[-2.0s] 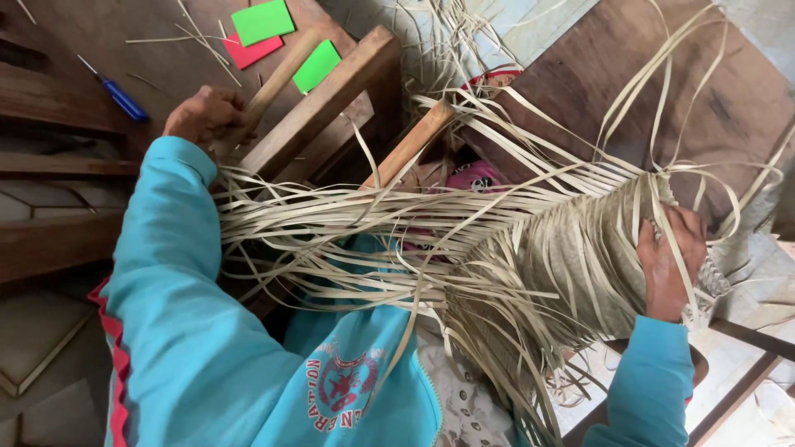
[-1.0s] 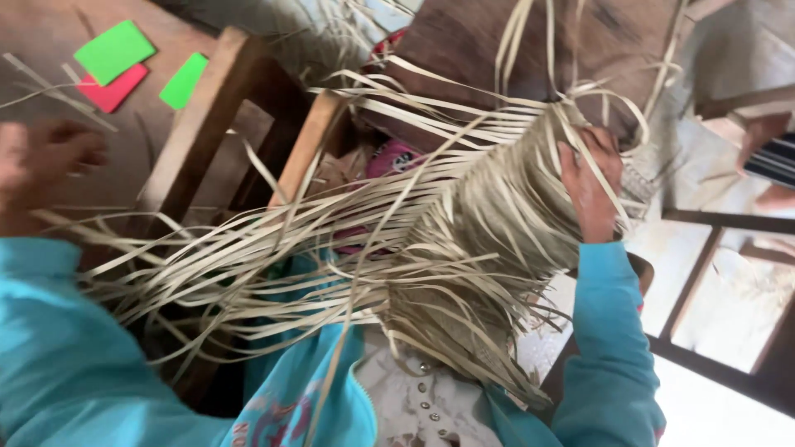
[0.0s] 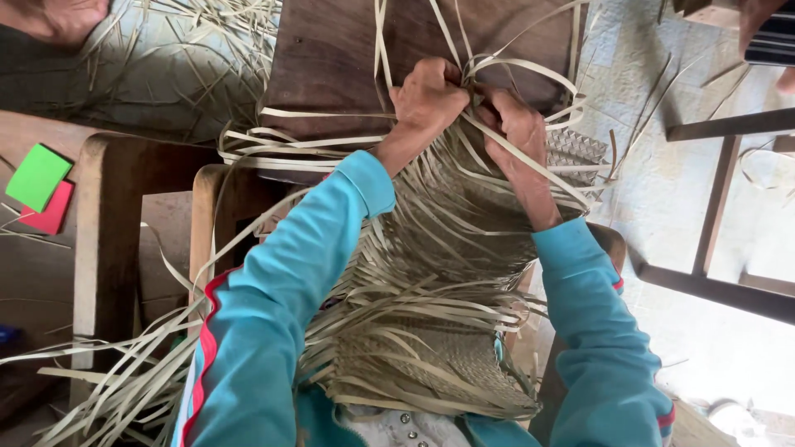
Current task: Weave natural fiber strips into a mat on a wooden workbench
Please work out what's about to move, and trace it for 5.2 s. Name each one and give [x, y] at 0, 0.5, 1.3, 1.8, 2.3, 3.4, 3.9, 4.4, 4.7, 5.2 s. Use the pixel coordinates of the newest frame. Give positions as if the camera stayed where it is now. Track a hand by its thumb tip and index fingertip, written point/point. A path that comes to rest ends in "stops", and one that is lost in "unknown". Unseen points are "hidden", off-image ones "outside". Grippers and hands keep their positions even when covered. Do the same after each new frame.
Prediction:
partly woven fiber mat: [447, 255] [450, 256] [455, 258] [454, 263] [449, 272] [435, 295] [395, 333] [417, 315] stops
left hand: [456, 98]/[451, 92] [458, 96]/[461, 87] [468, 78]/[456, 93] [474, 92]/[455, 83] [454, 63]/[460, 72] [453, 107]/[443, 98] [429, 155]/[428, 126] [432, 166]/[424, 150] [427, 164]/[435, 157] [428, 166]/[434, 165]
right hand: [486, 110]/[476, 87] [480, 108]/[480, 73] [475, 112]/[485, 112] [649, 115]/[645, 118] [497, 139]/[492, 121] [390, 442]/[406, 438] outside [434, 235]/[422, 224] [457, 180]/[452, 178] [456, 170]/[454, 171]

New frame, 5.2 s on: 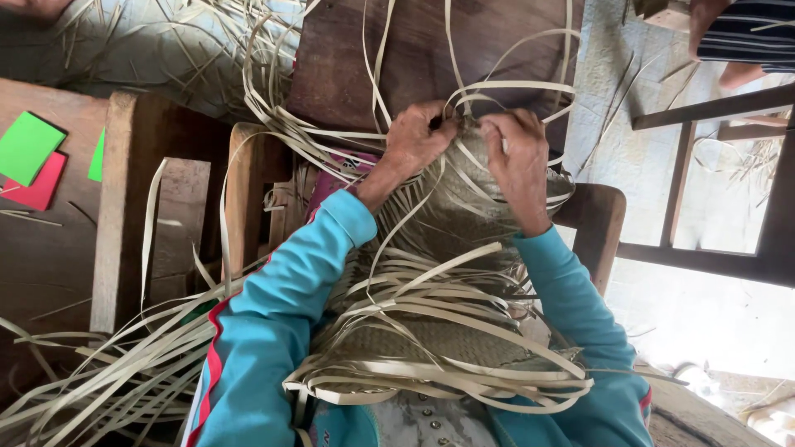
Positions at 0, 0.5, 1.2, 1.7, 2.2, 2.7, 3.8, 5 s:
left hand: [456, 124]/[459, 125] [455, 126]/[454, 130] [456, 127]/[460, 124] [458, 121]/[459, 115] [458, 117]/[452, 112] [455, 114]/[455, 103] [442, 121]/[442, 112] [442, 132]/[444, 129]
right hand: [485, 125]/[483, 126] [471, 97]/[470, 103] [477, 101]/[472, 100] [503, 111]/[484, 97] [477, 97]/[475, 92] [475, 89]/[466, 83] [479, 117]/[480, 122] [464, 136]/[463, 144]

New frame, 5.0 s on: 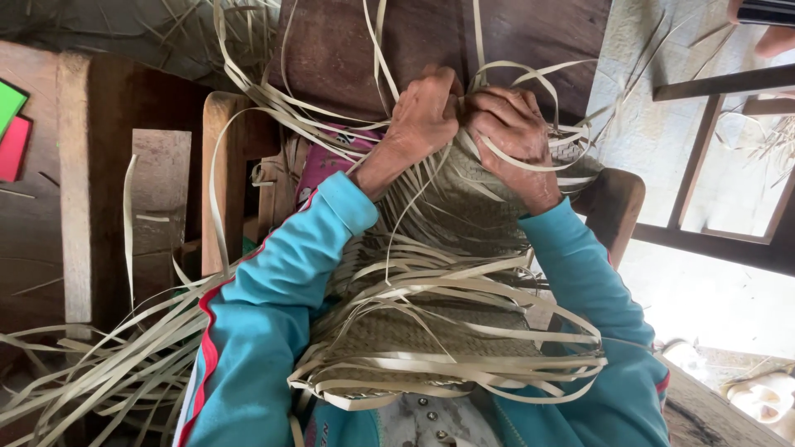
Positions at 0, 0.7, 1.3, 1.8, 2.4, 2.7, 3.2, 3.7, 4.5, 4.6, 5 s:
left hand: [446, 106]/[449, 102] [457, 97]/[458, 95] [454, 106]/[455, 97] [474, 88]/[471, 88] [470, 91]/[469, 89] [475, 92]/[472, 90] [476, 90]/[472, 88] [472, 93]/[472, 88] [477, 99]/[484, 87] [478, 97]/[486, 86] [478, 94]/[493, 85]
right hand: [471, 114]/[469, 123] [487, 118]/[486, 123] [487, 89]/[494, 85] [494, 115]/[502, 118] [499, 112]/[511, 107] [490, 102]/[504, 100] [524, 105]/[518, 89] [499, 96]/[511, 100] [519, 92]/[518, 83] [516, 93]/[519, 80] [511, 121]/[513, 110]

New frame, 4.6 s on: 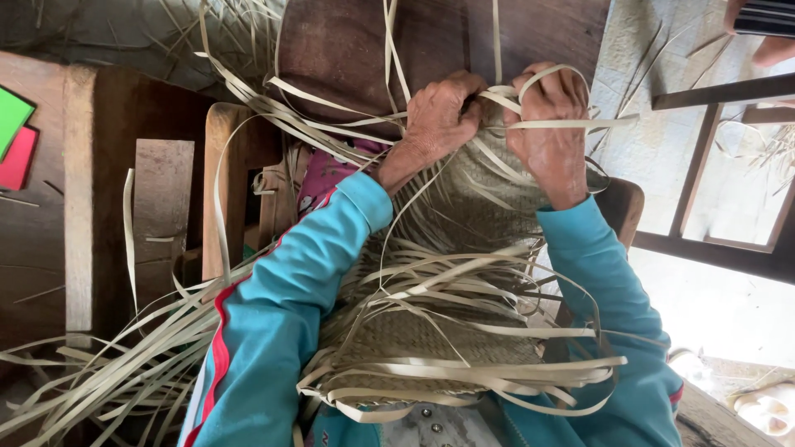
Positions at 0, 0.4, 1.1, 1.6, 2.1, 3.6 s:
left hand: [476, 107]/[484, 96] [476, 105]/[491, 96] [491, 103]/[489, 100] [487, 94]/[484, 97] [473, 22]/[474, 31] [469, 6]/outside
right hand: [514, 104]/[517, 91] [509, 131]/[510, 120] [488, 118]/[495, 117] [530, 114]/[528, 120] [494, 99]/[510, 114] [495, 90]/[508, 106]

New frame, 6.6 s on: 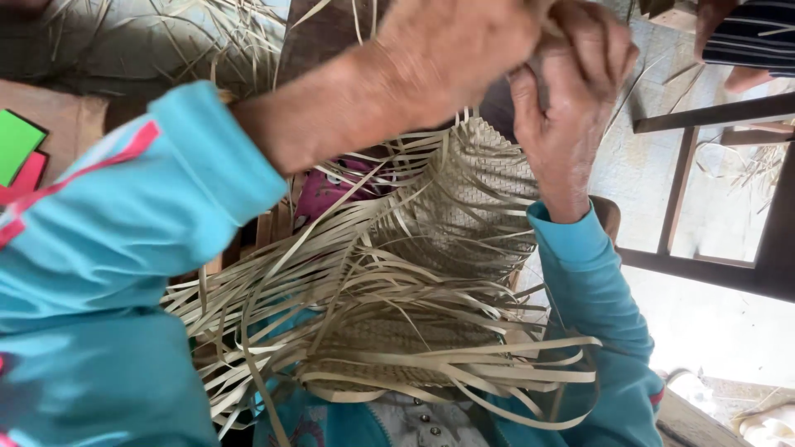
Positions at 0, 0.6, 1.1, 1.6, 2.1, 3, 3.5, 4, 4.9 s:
partly woven fiber mat: [435, 261] [430, 261] [431, 263] [431, 266] [437, 261] [435, 262] [420, 269] [441, 275] [438, 277]
left hand: [482, 19]/[517, 9] [458, 43]/[468, 44] unknown
right hand: [513, 49]/[530, 31] [496, 85]/[502, 108] [528, 120]/[520, 132] [561, 132]/[538, 153] [658, 88]/[622, 108] [502, 135]/[515, 153] [543, 154]/[543, 143] [529, 284]/[523, 276] [523, 320]/[524, 313]

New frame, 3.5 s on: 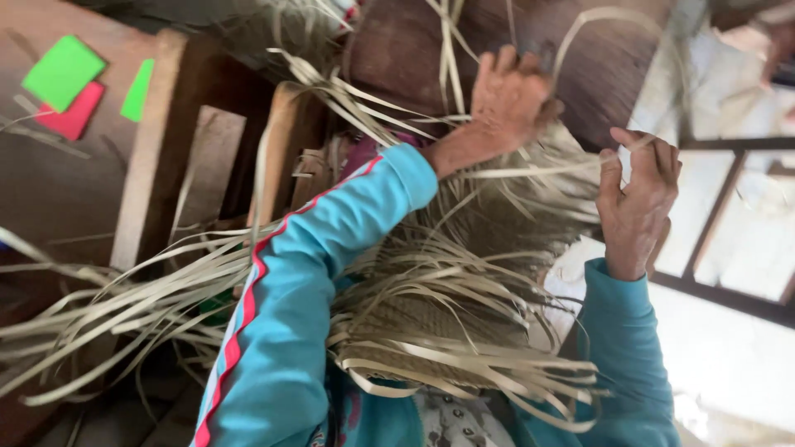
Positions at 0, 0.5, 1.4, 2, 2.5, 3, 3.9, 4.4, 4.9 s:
partly woven fiber mat: [453, 255] [477, 264] [474, 265] [478, 261] [475, 258] [482, 260] [483, 257] [480, 258] [489, 254]
knife with purple handle: hidden hidden hidden hidden [674, 290] outside [594, 87] [719, 103] outside
left hand: [558, 108]/[538, 94] [549, 105]/[564, 63] [549, 104]/[574, 65] [581, 79]/[577, 88] [545, 73]/[559, 99] [563, 90]/[575, 100] [548, 103]/[549, 101] [550, 99]/[557, 106] [550, 83]/[557, 88]
right hand: [612, 154]/[613, 143] [560, 286]/[553, 277] [542, 320]/[543, 314] [594, 316]/[596, 307] [666, 335]/[657, 312] [780, 187]/[791, 177] [581, 93]/[577, 98] [689, 100]/[680, 142] outside

